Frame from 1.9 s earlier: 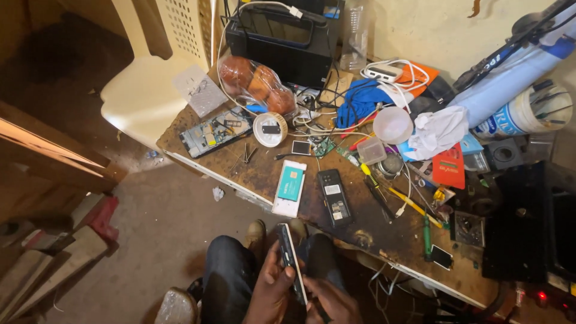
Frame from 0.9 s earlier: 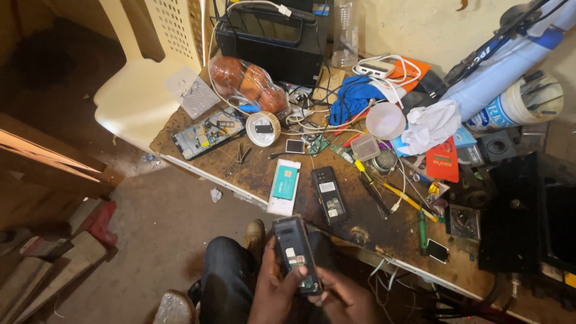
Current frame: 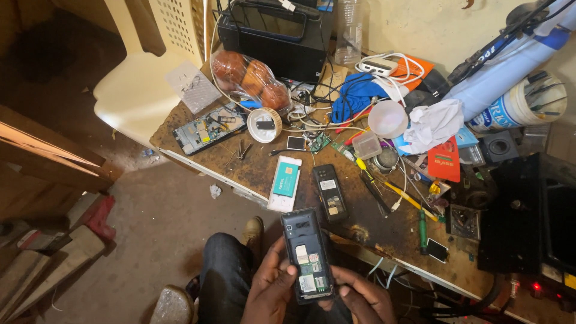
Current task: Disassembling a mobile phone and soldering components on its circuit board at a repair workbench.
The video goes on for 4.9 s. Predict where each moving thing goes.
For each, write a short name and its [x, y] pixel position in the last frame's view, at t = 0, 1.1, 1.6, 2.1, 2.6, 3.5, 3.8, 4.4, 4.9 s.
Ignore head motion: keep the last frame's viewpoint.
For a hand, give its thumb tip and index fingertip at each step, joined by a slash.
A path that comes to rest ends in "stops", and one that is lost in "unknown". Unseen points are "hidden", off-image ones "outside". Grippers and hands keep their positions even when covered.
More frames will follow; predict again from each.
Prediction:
black phone body with screen and circuit board: [307, 256] [312, 254] [299, 253] [301, 251] [299, 253] [300, 251] [296, 245] [292, 244] [266, 251]
silver phone front cover with keypad: hidden hidden [308, 253] [309, 251] [308, 252] [312, 250] [306, 243] [314, 245] [324, 212]
left hand: [294, 263]/[293, 232] [296, 261]/[299, 230] [304, 256]/[284, 234] [322, 276]/[305, 234] [319, 277]/[304, 233] [319, 283]/[292, 232] [317, 276]/[302, 222] [304, 280]/[320, 245] [264, 246]/[283, 227]
right hand: [341, 282]/[325, 268] [338, 284]/[328, 268] [328, 296]/[314, 275] [322, 295]/[315, 277] [328, 305]/[316, 272] [321, 284]/[322, 261] [326, 287]/[313, 263] [322, 266]/[324, 255] [328, 234]/[327, 223]

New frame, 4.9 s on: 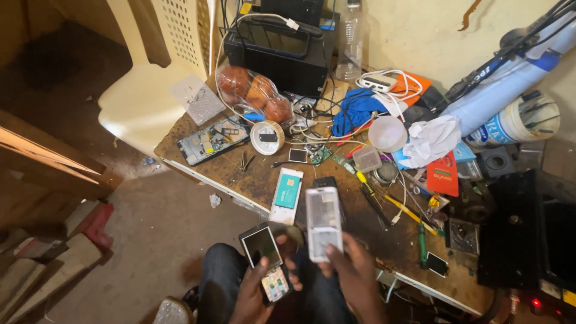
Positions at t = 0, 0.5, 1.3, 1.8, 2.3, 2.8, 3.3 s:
black phone body with screen and circuit board: [266, 263] [252, 266] [275, 265] [319, 270] [346, 258] [355, 248] [349, 250]
silver phone front cover with keypad: [324, 224] [284, 192] stops
black backless phone with white label: [328, 194] [328, 194] [314, 193] [308, 187] stops
left hand: [264, 258]/[283, 239] [250, 262]/[267, 244] [275, 257]/[289, 244] [294, 248]/[334, 253] [324, 229]/[360, 248] [328, 219]/[366, 254] [323, 222]/[362, 244]
right hand: [329, 247]/[327, 235] [287, 229]/[304, 207] [309, 223]/[315, 199] [338, 254]/[338, 232] [366, 244]/[369, 239] [358, 291]/[353, 282] [373, 231]/[368, 224]

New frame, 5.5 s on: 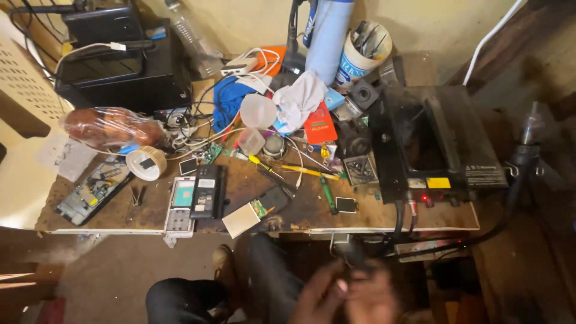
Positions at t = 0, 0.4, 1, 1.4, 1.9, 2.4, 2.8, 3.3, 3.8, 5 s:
soldering iron with black handle: [358, 259] [244, 260] [254, 248] [253, 242] [252, 235] [273, 280] [270, 265] [272, 264] [274, 262] [277, 265]
left hand: [343, 285]/[342, 262] [262, 265]/[274, 263] [268, 257]/[272, 255] [268, 250]/[273, 248] [267, 242]/[275, 242] [285, 288]/[286, 289] [269, 272]/[276, 283] [274, 270]/[276, 286] [273, 267]/[283, 280] [270, 267]/[285, 277]
right hand: [385, 290]/[372, 264] [304, 306]/[293, 296] [305, 200]/[288, 185] [303, 204]/[285, 190] [301, 200]/[305, 199] [301, 213]/[301, 221] [287, 225]/[284, 224] [277, 220]/[278, 220] [276, 224]/[278, 226] [278, 225]/[278, 225]

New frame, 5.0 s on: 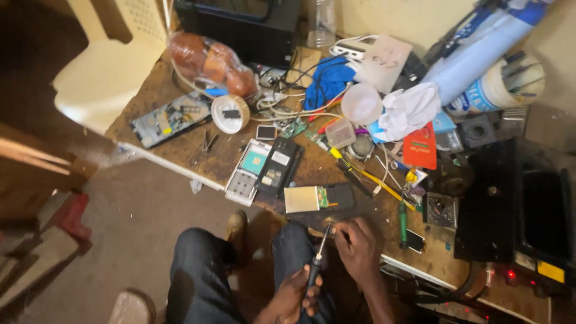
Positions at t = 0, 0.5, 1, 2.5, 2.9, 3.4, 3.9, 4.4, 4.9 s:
left hand: [308, 264]/[319, 280] [310, 266]/[321, 280] [310, 265]/[322, 280] [313, 267]/[323, 280] [313, 267]/[322, 281] [327, 270]/[324, 280] [325, 270]/[317, 282] [336, 270]/[317, 278] [334, 268]/[313, 276]

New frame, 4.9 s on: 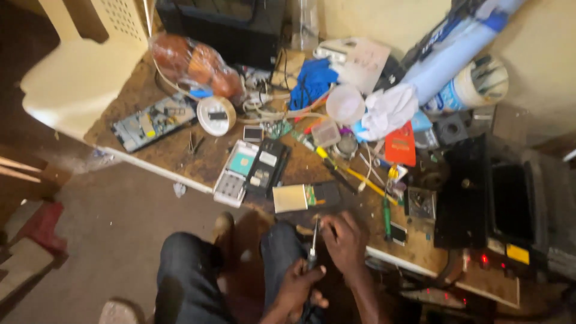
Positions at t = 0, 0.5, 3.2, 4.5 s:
soldering iron with black handle: [312, 261] [313, 263] [361, 264] [353, 246]
left hand: [324, 264]/[304, 273] [327, 265]/[316, 269] [191, 175]/[196, 169] [286, 206]/[279, 209]
right hand: [326, 221]/[324, 221] [328, 220]/[325, 224] [379, 274]/[356, 282] [365, 264]/[366, 250]

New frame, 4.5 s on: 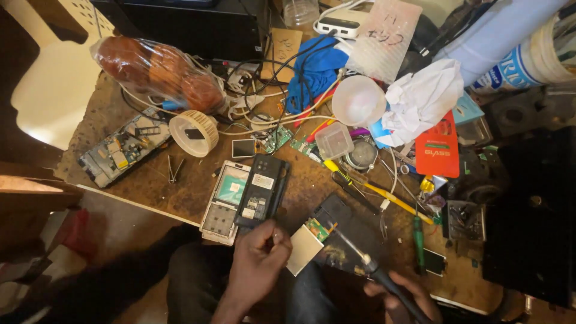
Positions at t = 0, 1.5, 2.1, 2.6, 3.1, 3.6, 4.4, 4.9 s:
soldering iron with black handle: [375, 272] [365, 269] [367, 268] [367, 269] [364, 269] [363, 270] stops
left hand: [285, 245]/[274, 253] [308, 228]/[312, 224] [221, 230]/[227, 231] [158, 188]/[146, 181] [315, 270]/[286, 237] [312, 265]/[287, 237] stops
right hand: [391, 301]/[392, 276] [378, 284]/[378, 275] [381, 283]/[381, 274] [381, 286]/[382, 274] [376, 285]/[380, 273] [374, 288]/[378, 276] [371, 291]/[371, 278] [369, 293]/[369, 280]

